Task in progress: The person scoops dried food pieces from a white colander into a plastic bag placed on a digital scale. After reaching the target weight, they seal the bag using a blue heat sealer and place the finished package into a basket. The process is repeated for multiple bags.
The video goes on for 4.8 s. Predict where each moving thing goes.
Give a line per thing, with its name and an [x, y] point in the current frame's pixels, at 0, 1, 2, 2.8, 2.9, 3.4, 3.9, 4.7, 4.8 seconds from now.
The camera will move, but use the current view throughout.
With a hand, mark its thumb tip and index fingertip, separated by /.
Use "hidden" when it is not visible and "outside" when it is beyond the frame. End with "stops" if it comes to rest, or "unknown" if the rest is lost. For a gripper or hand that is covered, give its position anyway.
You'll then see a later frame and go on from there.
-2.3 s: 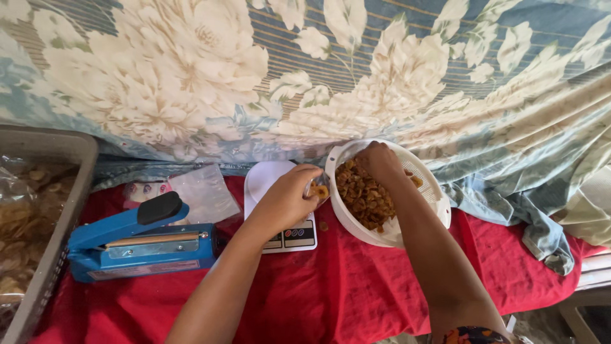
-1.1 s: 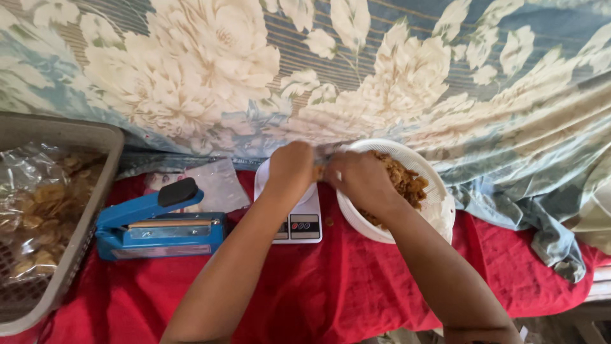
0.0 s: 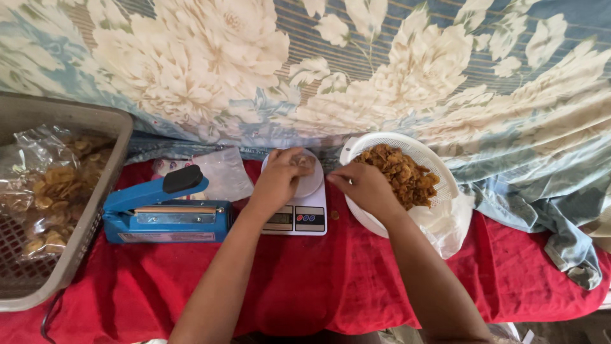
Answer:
left hand: [293, 180]/[311, 171] [287, 184]/[296, 160] [279, 177]/[292, 164] [285, 187]/[293, 178] [285, 186]/[293, 173] [284, 184]/[292, 166] [285, 185]/[291, 170] [281, 181]/[289, 169] [282, 180]/[289, 169]
right hand: [333, 179]/[331, 173] [300, 172]/[302, 167] [301, 177]/[302, 167] [302, 180]/[302, 175] [302, 173]/[303, 170] [302, 172]/[301, 164] [321, 169]/[321, 163] [380, 171]/[384, 163] [353, 181]/[354, 173]

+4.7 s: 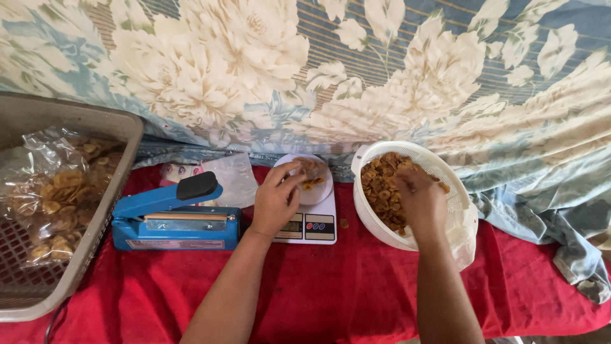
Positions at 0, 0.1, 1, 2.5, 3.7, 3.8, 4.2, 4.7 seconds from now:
small clear plastic bag of dried chips: [311, 175] [311, 174] [312, 173] [311, 202] [318, 143] [318, 143] [316, 150] [309, 161]
left hand: [295, 187]/[304, 176] [296, 187]/[304, 176] [295, 188]/[301, 177] [282, 211]/[286, 197] [304, 128]/[311, 124] [302, 127]/[310, 124] [299, 126]/[309, 125] [287, 136]/[296, 135]
right hand: [393, 179]/[398, 171] [367, 189]/[368, 180] [370, 197]/[372, 188] [328, 200]/[339, 198] [342, 136]/[336, 130] [342, 135]/[336, 134] [344, 133]/[337, 132] [338, 140]/[328, 135]

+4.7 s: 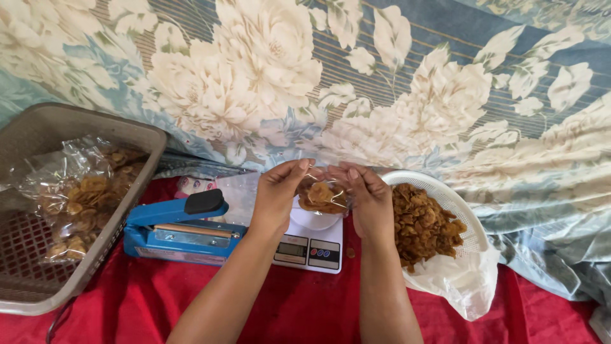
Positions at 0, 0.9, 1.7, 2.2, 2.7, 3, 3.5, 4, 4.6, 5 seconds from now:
small clear plastic bag of dried chips: [323, 189] [297, 203] [187, 239] [184, 238] [183, 237] stops
left hand: [304, 164]/[313, 164] [251, 223]/[253, 209] [205, 254]/[196, 235] [196, 253]/[176, 238] [194, 251]/[175, 239] [196, 250]/[172, 237] [192, 250]/[171, 239] [197, 249]/[171, 240] [199, 249]/[163, 240] [202, 252]/[161, 239]
right hand: [352, 172]/[343, 166] [304, 179]/[295, 178] [214, 246]/[196, 243] [218, 250]/[193, 238] [202, 243]/[182, 220] [199, 245]/[176, 223] [196, 247]/[164, 229] [222, 257]/[198, 232] [196, 241]/[167, 226] [193, 241]/[165, 228]

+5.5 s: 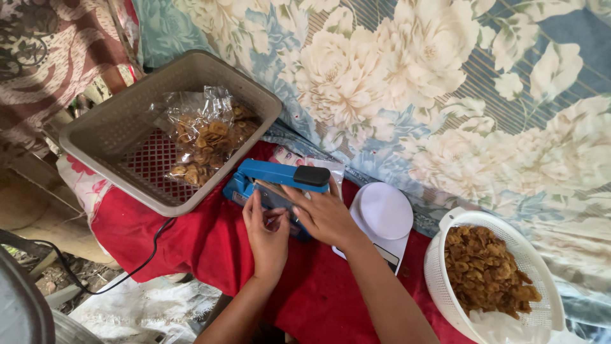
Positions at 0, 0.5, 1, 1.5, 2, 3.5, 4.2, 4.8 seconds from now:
small clear plastic bag of dried chips: [274, 198] [281, 197] [278, 202] [280, 201] [280, 202] [287, 202] [282, 203] [278, 202]
left hand: [284, 216]/[256, 189] [286, 215]/[255, 189] [287, 215]/[256, 188] [287, 216]/[256, 190] [290, 215]/[270, 195] [293, 214]/[267, 189] [287, 215]/[261, 190] [289, 216]/[264, 197]
right hand: [297, 209]/[286, 184] [341, 193]/[336, 168] [312, 204]/[309, 184] [314, 215]/[312, 195] [316, 212]/[311, 196] [308, 196]/[302, 177] [311, 214]/[303, 192] [309, 216]/[302, 194]

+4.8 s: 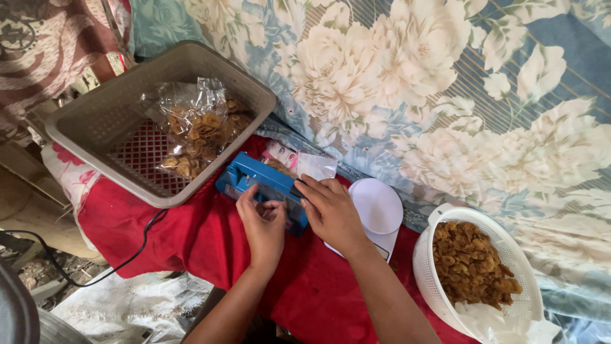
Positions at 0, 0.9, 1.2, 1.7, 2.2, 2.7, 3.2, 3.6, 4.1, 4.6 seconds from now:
small clear plastic bag of dried chips: [272, 191] [271, 189] [273, 190] [274, 190] [273, 191] [286, 196] [378, 240] [381, 237] [382, 235] [380, 228]
left hand: [283, 204]/[258, 185] [278, 205]/[255, 191] [270, 200]/[275, 203] [281, 197]/[285, 204] [284, 198]/[286, 204] [289, 196]/[290, 204] [400, 212]/[395, 212] [379, 225]/[382, 222] [380, 223]/[384, 223] [373, 211]/[377, 210]
right hand: [303, 204]/[296, 182] [304, 202]/[298, 185] [304, 201]/[301, 186] [305, 202]/[302, 186] [307, 202]/[302, 186] [311, 193]/[309, 173] [375, 231]/[370, 220] [388, 232]/[381, 221] [392, 228]/[381, 220] [392, 227]/[383, 221]

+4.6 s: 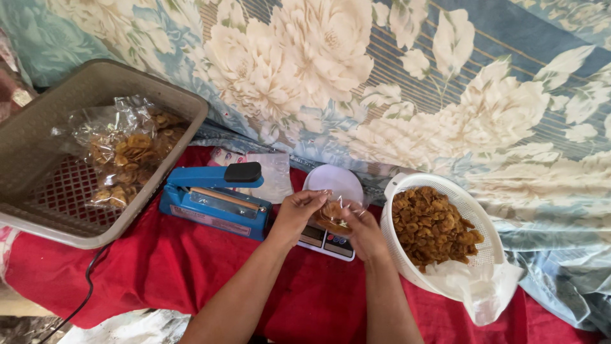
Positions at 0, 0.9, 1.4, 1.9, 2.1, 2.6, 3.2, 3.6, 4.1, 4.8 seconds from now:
small clear plastic bag of dried chips: [334, 213] [226, 201] [214, 197] [211, 198] [210, 199] [214, 201] [219, 201] [218, 202] [217, 201] [222, 202]
left hand: [322, 198]/[328, 196] [226, 220]/[224, 202] [224, 214]/[215, 192] [216, 213]/[203, 200] [217, 213]/[204, 200] [224, 214]/[203, 200] [225, 213]/[199, 198] [225, 214]/[198, 200] [225, 214]/[197, 200] [213, 208]/[219, 214]
right hand: [345, 209]/[337, 205] [251, 194]/[238, 185] [242, 214]/[230, 207] [239, 224]/[220, 199] [236, 226]/[220, 200] [232, 208]/[217, 190] [242, 191]/[232, 174] [244, 196]/[234, 180] [248, 203]/[239, 187] [250, 201]/[242, 187]

